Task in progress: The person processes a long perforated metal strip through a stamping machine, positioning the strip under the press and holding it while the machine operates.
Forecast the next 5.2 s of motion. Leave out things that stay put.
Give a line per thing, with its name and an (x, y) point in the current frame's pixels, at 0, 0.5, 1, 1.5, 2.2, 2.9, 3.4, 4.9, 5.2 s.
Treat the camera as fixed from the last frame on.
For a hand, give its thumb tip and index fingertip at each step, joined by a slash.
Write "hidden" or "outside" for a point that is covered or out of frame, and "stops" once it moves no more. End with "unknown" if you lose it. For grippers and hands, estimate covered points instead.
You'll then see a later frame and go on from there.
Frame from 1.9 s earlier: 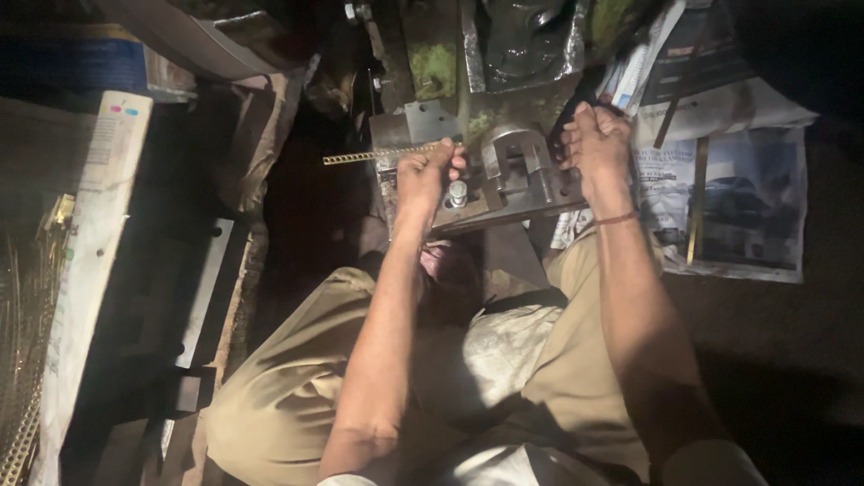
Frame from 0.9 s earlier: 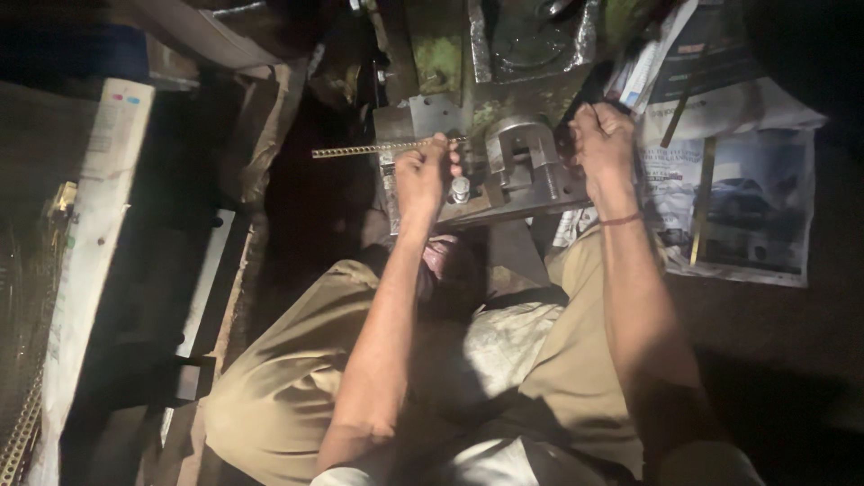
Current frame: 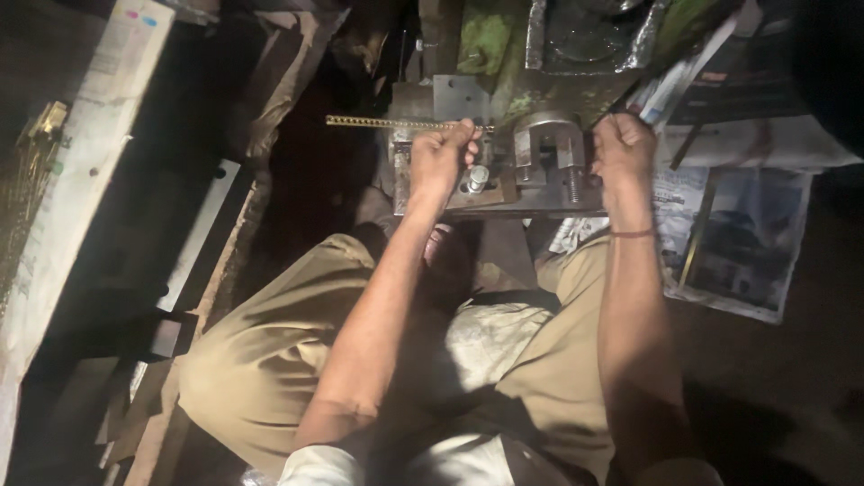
perforated brass strip: (416, 126) (414, 122) (410, 128) (406, 125) (410, 125) (404, 125) (400, 127) (385, 122) (383, 120)
right hand: (603, 118)/(597, 134) (596, 123)/(593, 135) (590, 124)/(591, 140) (593, 118)/(591, 129) (593, 124)/(599, 142) (589, 122)/(585, 130) (594, 123)/(598, 132) (583, 136)/(579, 143) (577, 134)/(585, 140)

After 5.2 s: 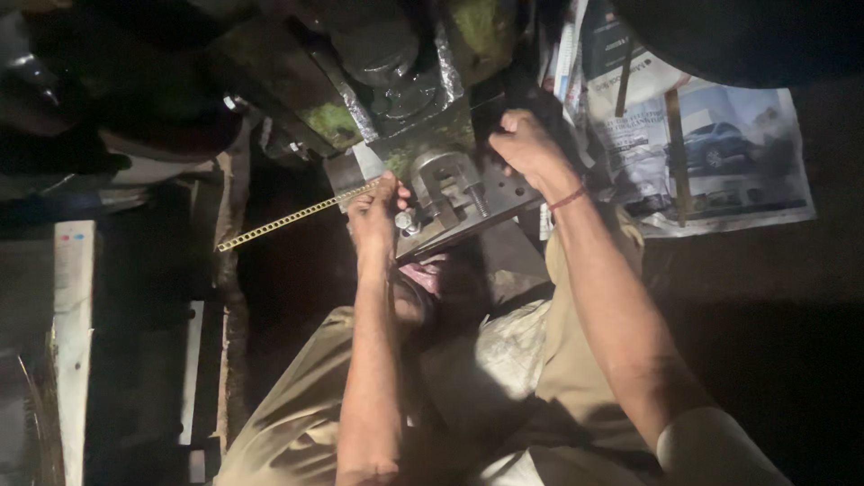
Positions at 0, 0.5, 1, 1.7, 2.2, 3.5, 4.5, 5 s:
perforated brass strip: (321, 207) (318, 202) (318, 203) (280, 217) (277, 224) (296, 214) (292, 229) (292, 226)
plain brass strip: hidden hidden hidden (637, 145) (632, 154) (596, 126) (559, 134) (560, 131)
left hand: (389, 174)/(401, 184) (392, 171)/(409, 185) (396, 172)/(412, 186) (360, 178)/(371, 188) (357, 182)/(370, 191) (356, 185)/(372, 190) (350, 198)/(365, 203) (348, 196)/(367, 207)
right hand: (494, 137)/(503, 139) (506, 141)/(505, 134) (501, 140)/(501, 126) (648, 196)/(663, 189) (639, 213)/(649, 208) (526, 133)/(521, 129) (531, 145)/(527, 138) (526, 142)/(524, 137)

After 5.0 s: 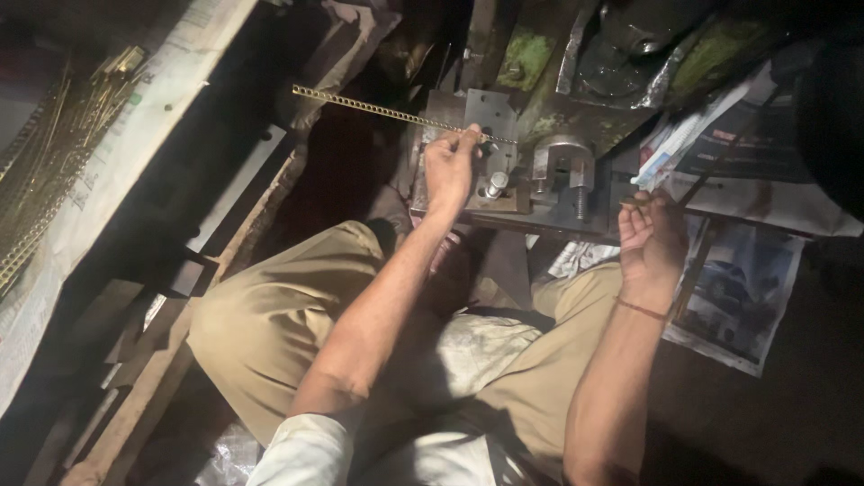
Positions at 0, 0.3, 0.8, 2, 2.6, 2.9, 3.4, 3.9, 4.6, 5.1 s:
perforated brass strip: (402, 116) (403, 115) (396, 113) (20, 177) hidden hidden hidden hidden hidden hidden
plain brass strip: (695, 212) (694, 212) (689, 210) (525, 212) (617, 314) (782, 346) (768, 297) (762, 241) (743, 178) (742, 189)
left hand: (474, 128)/(479, 149) (468, 127)/(473, 142) (465, 125)/(470, 144) (123, 175)/(162, 167) (464, 337)/(464, 335) (497, 266)/(493, 276) (524, 160)/(518, 175) (541, 141)/(540, 146) (564, 132)/(558, 137) (576, 128)/(566, 136)
right hand: (657, 199)/(657, 192) (659, 200)/(657, 191) (655, 196)/(653, 191) (525, 197)/(511, 209) (532, 313)/(527, 305) (736, 322)/(725, 310) (723, 248)/(712, 240) (737, 217)/(719, 208) (749, 171)/(720, 169) (738, 178)/(713, 177)

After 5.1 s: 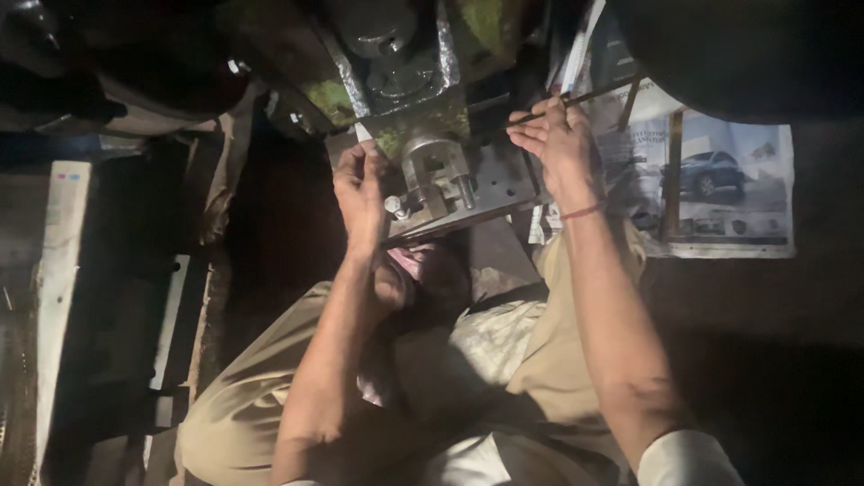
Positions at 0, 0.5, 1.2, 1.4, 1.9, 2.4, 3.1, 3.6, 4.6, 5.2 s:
plain brass strip: (567, 103) (564, 99) (559, 98) (558, 100) (550, 103) (555, 102) (543, 108) (544, 106) (512, 116) (515, 110)
left hand: (374, 148)/(381, 155) (372, 154)/(378, 151) (368, 152)/(377, 153) (369, 154)/(378, 157) (364, 155)/(369, 153) (363, 158)/(366, 155) (359, 162)/(366, 161) (356, 170)/(364, 167) (346, 180)/(348, 173) (346, 187)/(349, 178)
right hand: (556, 97)/(539, 107) (554, 94)/(538, 106) (550, 95)/(535, 106) (549, 93)/(533, 105) (540, 98)/(525, 110) (539, 100)/(526, 111) (531, 104)/(520, 116) (533, 99)/(522, 114) (486, 144)/(484, 142) (493, 139)/(494, 137)

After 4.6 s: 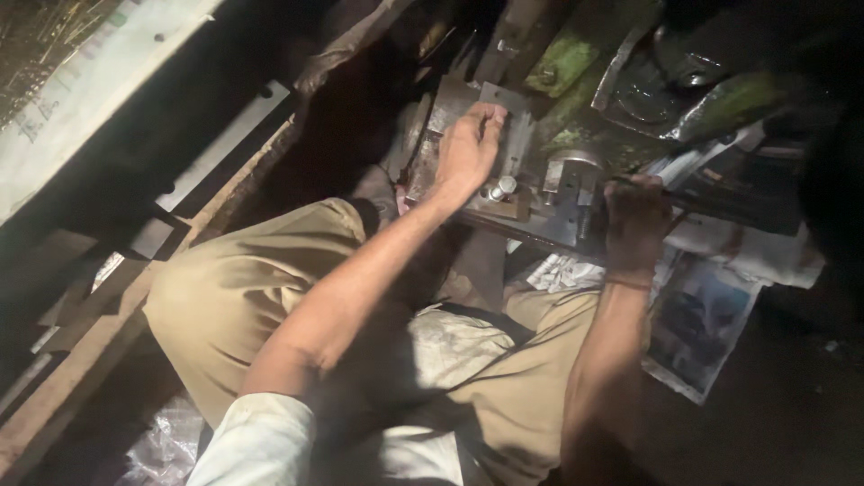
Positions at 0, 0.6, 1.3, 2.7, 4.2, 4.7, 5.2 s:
plain brass strip: (653, 192) (653, 188) (652, 189) (654, 182) hidden (628, 185) (644, 207)
left hand: (497, 115)/(497, 109) (490, 120)/(493, 114) (486, 121)/(491, 115) (492, 115)/(494, 116) (508, 90)/(493, 102) (502, 122)/(496, 134) (509, 142)/(495, 156)
right hand: (611, 192)/(610, 188) (613, 191)/(614, 190) (614, 189)/(624, 188) (610, 188)/(616, 180) (689, 36)/(672, 35) (633, 180)/(615, 177) (645, 197)/(624, 195)

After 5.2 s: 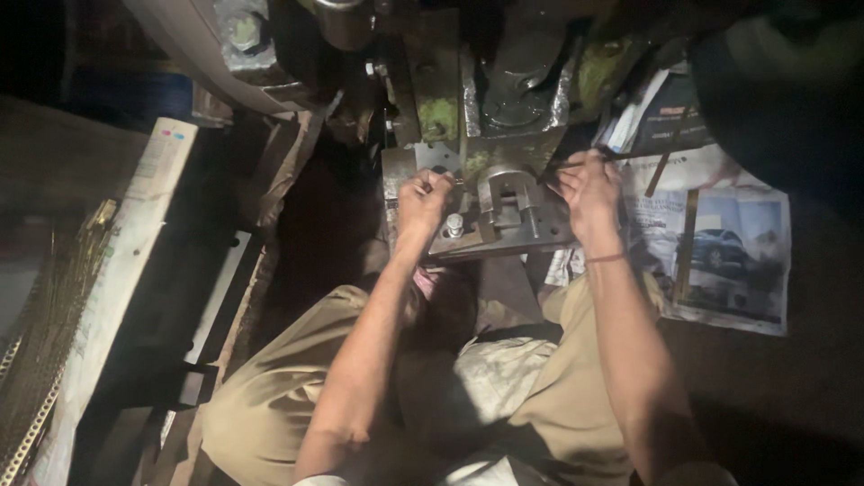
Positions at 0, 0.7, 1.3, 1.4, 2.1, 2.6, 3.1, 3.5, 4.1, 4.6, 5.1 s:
plain brass strip: (594, 161) (579, 162) (573, 159) (573, 159) (565, 162) (564, 159) (558, 159) (560, 160) (562, 162) (559, 165) (572, 166)
left hand: (449, 175)/(445, 191) (442, 175)/(441, 192) (441, 174)/(442, 189) (440, 175)/(443, 191) (431, 177)/(427, 193) (430, 173)/(438, 187) (428, 175)/(436, 187) (427, 174)/(430, 188) (421, 175)/(428, 186) (431, 177)/(441, 190) (430, 180)/(442, 191)

